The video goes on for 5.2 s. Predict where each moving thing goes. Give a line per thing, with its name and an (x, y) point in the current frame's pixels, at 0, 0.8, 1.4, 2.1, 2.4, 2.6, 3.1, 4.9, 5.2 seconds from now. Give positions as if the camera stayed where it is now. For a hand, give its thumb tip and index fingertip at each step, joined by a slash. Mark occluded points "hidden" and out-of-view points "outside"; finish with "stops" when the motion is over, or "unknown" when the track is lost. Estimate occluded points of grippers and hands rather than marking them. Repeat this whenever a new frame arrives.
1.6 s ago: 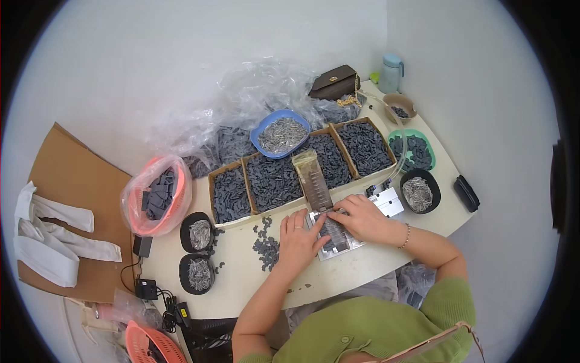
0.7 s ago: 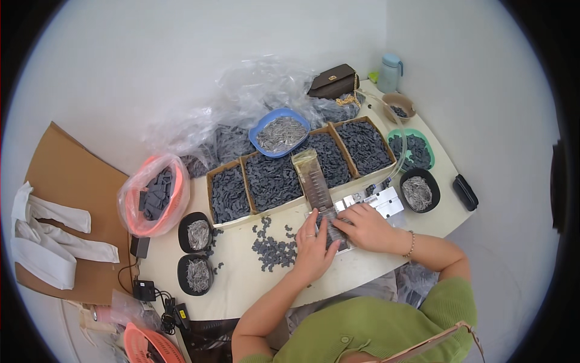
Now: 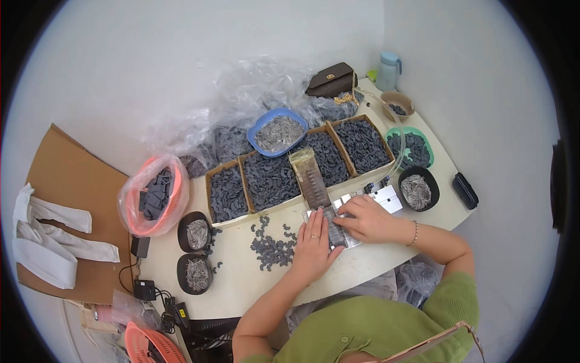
hinged brown jig lid: (309, 178) (309, 178) (309, 178) (311, 182) (326, 223) (327, 226) (328, 225) (310, 179) (310, 179)
left hand: (339, 248)/(324, 219) (331, 249)/(326, 227) (338, 254)/(327, 228) (342, 254)/(326, 225) (295, 245)/(280, 224) (295, 248)/(284, 228) (305, 256)/(301, 236) (233, 198)/(230, 194) (318, 249)/(323, 238)
right hand: (350, 227)/(338, 221) (338, 226)/(338, 220) (294, 149)/(289, 141) (305, 167)/(300, 146) (334, 240)/(327, 233) (344, 269)/(334, 258) (346, 259)/(334, 256) (363, 181)/(361, 176) (348, 216)/(344, 212)

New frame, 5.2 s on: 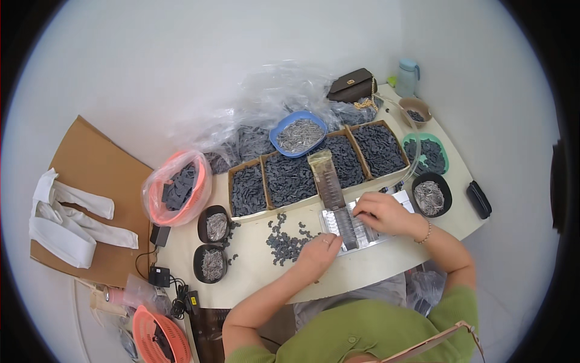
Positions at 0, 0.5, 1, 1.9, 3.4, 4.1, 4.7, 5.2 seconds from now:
left hand: (330, 248)/(335, 237) (336, 265)/(341, 248) (333, 266)/(340, 249) (325, 248)/(328, 245) (332, 242)/(332, 236) (297, 234)/(305, 223) (337, 236)/(336, 230) (299, 242)/(300, 235)
right hand: (361, 217)/(357, 213) (347, 241)/(342, 237) (347, 236)/(343, 232) (347, 250)/(338, 243) (352, 221)/(346, 216) (348, 250)/(339, 242) (330, 217)/(323, 213) (309, 236)/(306, 233)

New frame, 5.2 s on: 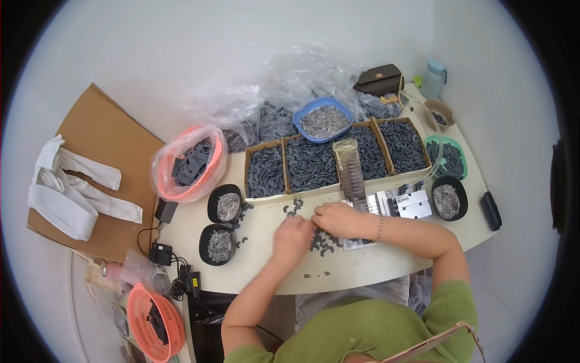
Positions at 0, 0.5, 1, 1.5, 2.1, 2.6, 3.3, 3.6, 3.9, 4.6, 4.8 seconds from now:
left hand: (312, 231)/(315, 224) (309, 223)/(312, 217) (339, 214)/(341, 210) (342, 250)/(352, 235) (311, 222)/(309, 219) (344, 210)/(346, 207) (342, 222)/(349, 210) (344, 231)/(350, 214) (338, 233)/(346, 219) (217, 247)/(215, 245) (216, 246)/(213, 245)
right hand: (323, 226)/(320, 223) (330, 222)/(326, 218) (362, 230)/(355, 222) (344, 218)/(337, 213) (350, 209)/(345, 206) (359, 225)/(355, 214) (378, 213)/(373, 205) (447, 154)/(447, 148) (440, 155)/(442, 150) (355, 215)/(349, 207) (356, 222)/(348, 210)

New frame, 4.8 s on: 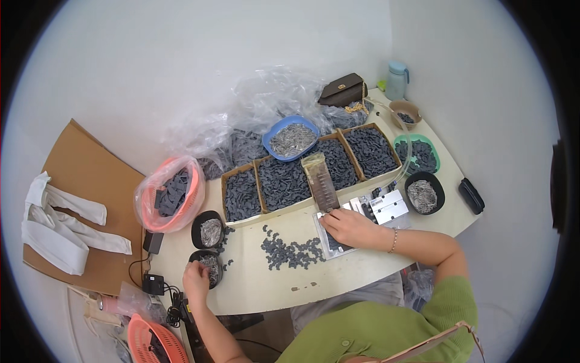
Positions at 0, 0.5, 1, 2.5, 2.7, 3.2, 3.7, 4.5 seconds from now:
left hand: (206, 271)/(202, 270) (262, 260)/(260, 258) (339, 247)/(339, 239) (234, 237)/(226, 226) (213, 234)/(210, 230) (209, 237)/(206, 237) (227, 231)/(223, 230) (332, 245)/(330, 227)
right hand: (336, 231)/(326, 221) (415, 192)/(414, 186) (426, 195)/(428, 191) (351, 262)/(345, 237) (346, 224)/(342, 204) (299, 156)/(299, 145) (297, 155)/(298, 145) (300, 142)/(302, 139)

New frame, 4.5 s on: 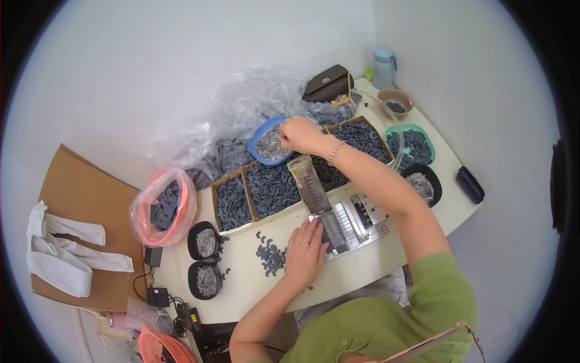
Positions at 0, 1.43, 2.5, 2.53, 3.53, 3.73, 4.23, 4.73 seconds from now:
hinged brown jig lid: (309, 185) (309, 185) (309, 185) (309, 185) (313, 194) (330, 230) (330, 230) (326, 217)
left hand: (328, 247)/(324, 229) (344, 255)/(330, 227) (338, 259)/(329, 233) (339, 259)/(330, 234) (319, 249)/(298, 223) (299, 253)/(284, 231) (307, 258)/(298, 238) (321, 262)/(322, 250)
right hand: (285, 143)/(288, 140) (342, 222)/(330, 214) (350, 223)/(334, 220) (349, 223)/(334, 219) (311, 192)/(303, 176) (343, 260)/(333, 252) (344, 277)/(331, 267) (332, 220)/(323, 211)

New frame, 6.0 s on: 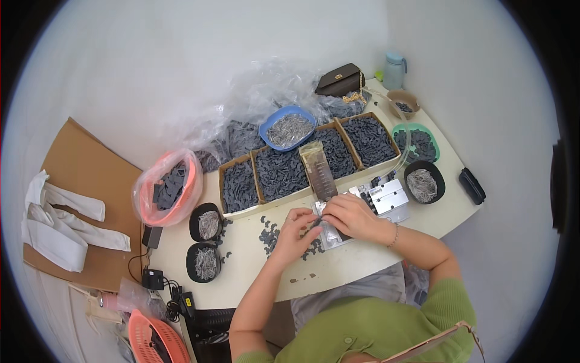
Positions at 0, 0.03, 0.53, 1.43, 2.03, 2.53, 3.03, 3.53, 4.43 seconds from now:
dark gray link band: (317, 221) (318, 221) (318, 221) (322, 224) (318, 222) (319, 221) (322, 222) (347, 255) (356, 253)
left hand: (311, 220)/(313, 215) (312, 221)/(314, 216) (317, 222)/(315, 219) (318, 225)/(319, 221) (317, 225)/(314, 221) (317, 223)/(316, 220) (318, 224)/(318, 220) (322, 255)/(321, 251) (242, 187)/(241, 184)
right hand: (326, 222)/(326, 213) (325, 222)/(326, 214) (325, 223)/(326, 218) (327, 225)/(329, 221) (325, 222)/(325, 216) (325, 223)/(327, 218) (326, 223)/(329, 220) (363, 256)/(359, 251) (377, 146)/(374, 142)

